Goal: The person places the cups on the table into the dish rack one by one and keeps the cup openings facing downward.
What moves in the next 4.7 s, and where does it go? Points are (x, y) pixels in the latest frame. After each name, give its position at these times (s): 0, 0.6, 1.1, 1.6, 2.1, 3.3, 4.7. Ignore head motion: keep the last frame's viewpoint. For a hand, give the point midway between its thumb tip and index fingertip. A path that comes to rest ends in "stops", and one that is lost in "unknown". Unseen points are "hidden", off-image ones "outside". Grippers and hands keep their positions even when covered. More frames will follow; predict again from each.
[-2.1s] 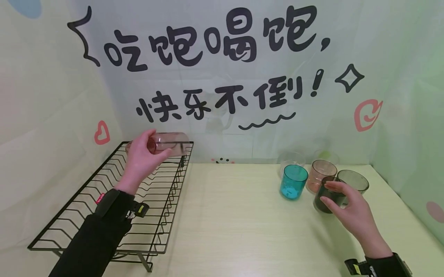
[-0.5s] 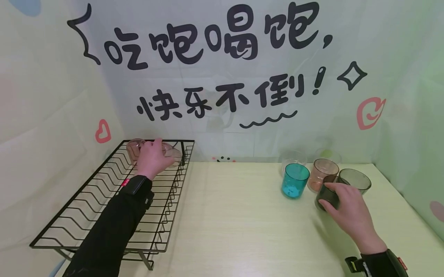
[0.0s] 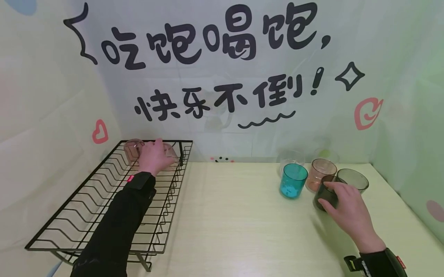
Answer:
left hand: (166, 151) (165, 149) (161, 148) (162, 146) (166, 143) (202, 158) (208, 167)

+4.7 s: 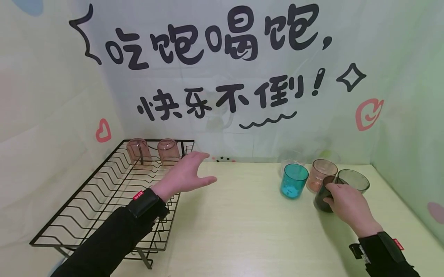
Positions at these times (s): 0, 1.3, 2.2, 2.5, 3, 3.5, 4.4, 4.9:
dark gray tall cup: (327, 194) (317, 195) (304, 189) (300, 187) (293, 182) (284, 177) (274, 172) (269, 171)
left hand: (210, 166) (214, 170) (215, 171) (216, 171) (220, 171) (226, 172) (235, 172) (238, 171)
right hand: (319, 196) (310, 196) (301, 191) (298, 189) (293, 185) (287, 181) (279, 177) (274, 176)

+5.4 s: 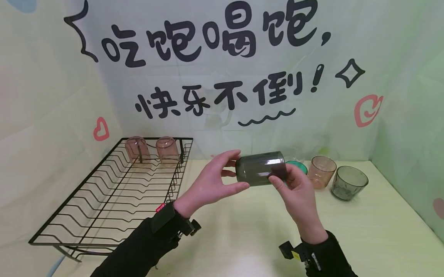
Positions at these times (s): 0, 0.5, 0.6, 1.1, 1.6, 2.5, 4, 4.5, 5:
dark gray tall cup: (261, 168) (257, 169) (257, 169) (255, 169) (249, 166) (233, 161) (197, 152) (186, 149) (172, 148)
left hand: (241, 168) (242, 167) (242, 167) (241, 167) (236, 164) (220, 159) (187, 149) (177, 147) (165, 144)
right hand: (267, 173) (264, 173) (264, 173) (263, 173) (263, 174) (267, 176) (261, 185) (263, 187) (265, 191)

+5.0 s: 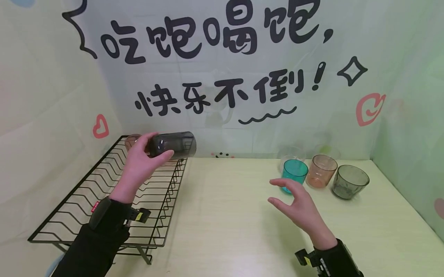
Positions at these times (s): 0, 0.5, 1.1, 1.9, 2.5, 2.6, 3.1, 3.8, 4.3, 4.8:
dark gray tall cup: (172, 146) (163, 146) (154, 148) (143, 155) (137, 160) (135, 161) (130, 164) (128, 165) stops
left hand: (165, 142) (157, 141) (149, 143) (141, 151) (134, 159) (133, 159) (128, 159) (126, 161) (124, 160) (123, 159)
right hand: (266, 189) (266, 191) (270, 193) (274, 194) (277, 195) (277, 195) (279, 196) (281, 196) stops

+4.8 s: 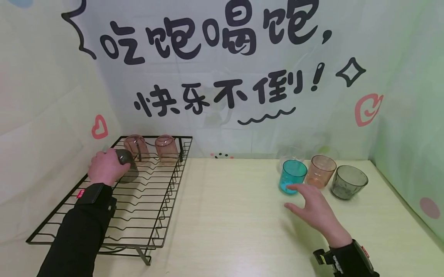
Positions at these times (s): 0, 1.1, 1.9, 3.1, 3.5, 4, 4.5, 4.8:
left hand: (122, 160) (123, 159) (125, 154) (154, 148) (165, 150) (179, 156) (192, 166) (197, 169)
right hand: (281, 193) (286, 189) (287, 186) (288, 181) (288, 180) (286, 177) (284, 176) (282, 176)

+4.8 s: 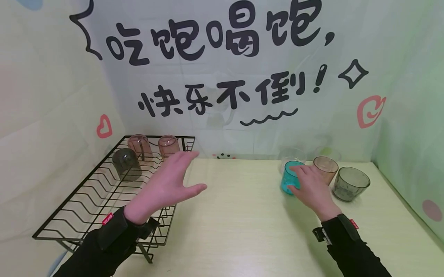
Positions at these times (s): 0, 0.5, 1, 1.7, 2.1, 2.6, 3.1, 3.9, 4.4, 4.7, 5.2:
teal translucent cup: (293, 178) (293, 178) (294, 178) (288, 179) (282, 178) (275, 175) (272, 171) (269, 167) (268, 166) (265, 166) (261, 166)
left hand: (199, 168) (204, 172) (211, 174) unknown
right hand: (284, 176) (282, 178) (286, 179) (281, 184) (276, 184) (271, 182) (270, 180) (272, 177) stops

